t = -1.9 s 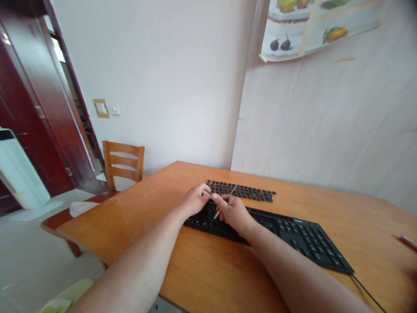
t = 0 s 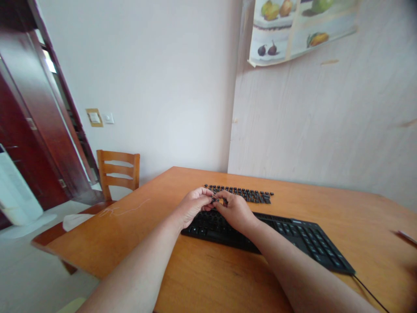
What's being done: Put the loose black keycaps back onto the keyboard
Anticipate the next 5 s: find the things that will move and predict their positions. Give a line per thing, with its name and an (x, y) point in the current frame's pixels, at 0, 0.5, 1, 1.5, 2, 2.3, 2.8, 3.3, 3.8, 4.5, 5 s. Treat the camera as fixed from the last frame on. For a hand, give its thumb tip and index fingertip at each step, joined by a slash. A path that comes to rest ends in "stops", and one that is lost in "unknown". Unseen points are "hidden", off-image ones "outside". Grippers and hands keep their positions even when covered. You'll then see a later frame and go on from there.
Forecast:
wire keycap puller: (225, 201) (236, 193) (230, 193) (226, 194) (227, 193) (229, 192) (239, 191) (231, 209) (228, 212) (226, 215) (239, 206)
black keycap: (214, 200) (230, 197) (226, 200) (223, 202) (223, 203) (224, 201) (220, 202) stops
left hand: (213, 200)/(213, 196) (204, 193)/(205, 194) (202, 194)/(204, 197) (203, 196)/(205, 198) (204, 196)/(206, 198) (204, 197)/(206, 199) (205, 197)/(207, 199) (205, 199)/(207, 201) (206, 199)/(208, 202) stops
right hand: (217, 204)/(214, 201) (231, 198)/(231, 197) (228, 202)/(228, 201) (225, 203)/(225, 202) (225, 204)/(225, 202) (225, 200)/(227, 199) (234, 186)/(232, 197) (221, 217)/(222, 215) (216, 217)/(222, 221) (212, 213)/(222, 227) (228, 198)/(230, 212)

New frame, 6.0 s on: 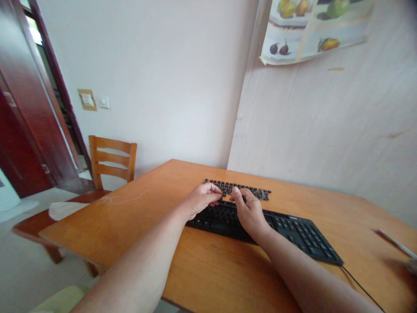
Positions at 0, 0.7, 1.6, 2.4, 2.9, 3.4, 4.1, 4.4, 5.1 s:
wire keycap puller: (244, 198) (235, 202) (244, 192) (245, 192) (243, 194) (243, 189) (232, 188) (231, 189) (228, 190)
black keycap: (220, 199) (222, 199) (239, 195) (233, 191) (231, 195) (239, 195) (229, 194) (226, 194) (222, 197)
left hand: (222, 197)/(221, 195) (224, 196)/(222, 194) (215, 181)/(215, 186) (231, 195)/(231, 199) (229, 193)/(227, 198) (228, 194)/(226, 197) (215, 190)/(216, 191) stops
right hand: (235, 190)/(232, 200) (225, 202)/(223, 200) (241, 196)/(240, 195) (238, 195)/(237, 193) (237, 198)/(234, 195) (239, 195)/(241, 198) (232, 194)/(231, 195) (229, 195)/(227, 195) (226, 197)/(225, 197)

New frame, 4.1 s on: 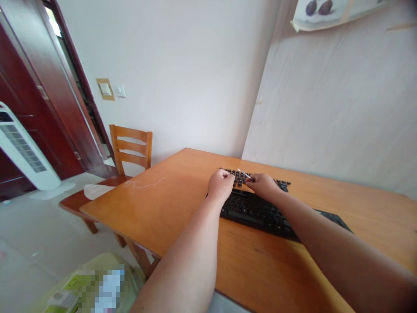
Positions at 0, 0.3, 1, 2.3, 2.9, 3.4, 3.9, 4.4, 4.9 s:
wire keycap puller: (248, 177) (246, 178) (244, 179) (251, 173) (250, 176) (247, 180) (280, 159) (325, 148) outside
black keycap: (245, 183) (242, 183) (237, 186) (242, 175) (245, 182) stops
left hand: (231, 178)/(232, 179) (230, 176)/(230, 176) (230, 176)/(231, 177) (243, 172)/(240, 177) (230, 165)/(228, 172) (222, 165)/(220, 169) (221, 165)/(220, 169) (227, 167)/(226, 170) (247, 166)/(243, 165)
right hand: (248, 183)/(247, 185) (244, 184)/(242, 184) (241, 186)/(240, 186) (241, 178)/(240, 175) (248, 182)/(248, 184) (247, 188)/(246, 189) (270, 160)/(265, 166) (326, 139)/(309, 147) outside

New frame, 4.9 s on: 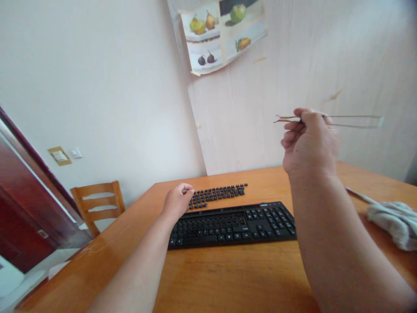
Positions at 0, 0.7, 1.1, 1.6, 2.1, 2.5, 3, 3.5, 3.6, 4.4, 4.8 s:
wire keycap puller: (316, 121) (317, 120) (310, 121) (300, 123) (220, 165) (200, 210) (200, 217) (202, 216) (203, 216) (215, 201) (214, 196)
left hand: (194, 191)/(193, 190) (206, 205)/(207, 205) (205, 205)/(206, 207) (204, 191)/(202, 195) (191, 194)/(193, 198) (193, 197)/(194, 201) (194, 197)/(196, 202) (197, 199)/(199, 204) (198, 200)/(199, 205) (197, 199)/(199, 205) (204, 200)/(205, 205)
right hand: (306, 111)/(300, 114) (303, 116)/(299, 114) (298, 117)/(293, 116) (288, 117)/(283, 119) (205, 169)/(209, 172) (191, 222)/(200, 224) (192, 228)/(199, 231) (190, 220)/(203, 226) (191, 218)/(203, 224) (204, 197)/(211, 206) (203, 193)/(211, 203)

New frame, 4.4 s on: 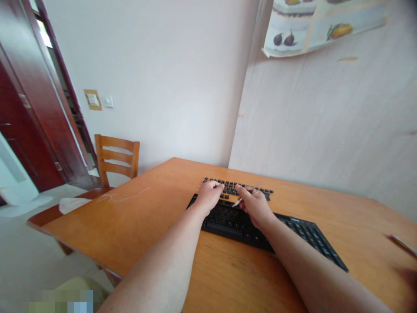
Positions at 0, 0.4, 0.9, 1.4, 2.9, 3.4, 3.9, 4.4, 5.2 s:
wire keycap puller: (248, 195) (250, 190) (252, 188) (244, 192) (237, 190) (237, 189) (235, 190) (250, 184) (239, 209)
left hand: (224, 186)/(223, 193) (235, 190)/(234, 195) (230, 189)/(228, 189) (227, 187)/(225, 187) (210, 176)/(210, 178) (211, 177)/(211, 178) (212, 177)/(212, 179) (214, 178)/(214, 181) (220, 181)/(219, 185)
right hand: (238, 187)/(241, 198) (240, 183)/(242, 195) (244, 183)/(241, 190) (237, 194)/(236, 193) (235, 198)/(236, 197) (236, 198)/(235, 196) (236, 198)/(234, 197) (243, 179)/(240, 193) (230, 219)/(233, 218)

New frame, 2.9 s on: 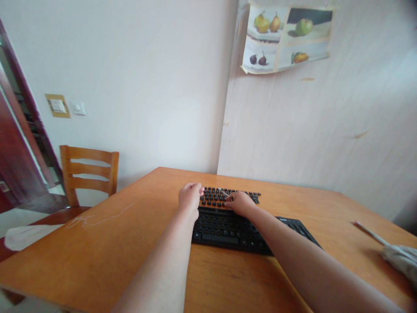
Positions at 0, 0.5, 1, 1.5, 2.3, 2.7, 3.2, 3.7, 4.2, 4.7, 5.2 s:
wire keycap puller: (228, 197) (228, 196) (227, 197) (241, 190) (234, 216) (234, 217) (236, 215) (247, 205) (249, 202) (241, 207) (237, 195)
left hand: (201, 185)/(202, 187) (203, 186)/(203, 187) (204, 186)/(204, 188) (206, 187)/(206, 189) (212, 189)/(211, 193) (213, 189)/(212, 194) (215, 193)/(214, 197) (230, 200)/(229, 204) (227, 207)/(227, 203) (227, 206)/(225, 202) (216, 193)/(215, 194)
right hand: (227, 205)/(227, 204) (228, 205)/(226, 203) (228, 205)/(225, 204) (234, 186)/(232, 200) (226, 228)/(228, 226) (219, 218)/(229, 228) (223, 211)/(229, 224) (238, 197)/(239, 208) (241, 195)/(239, 205) (231, 209)/(229, 208) (235, 204)/(235, 204)

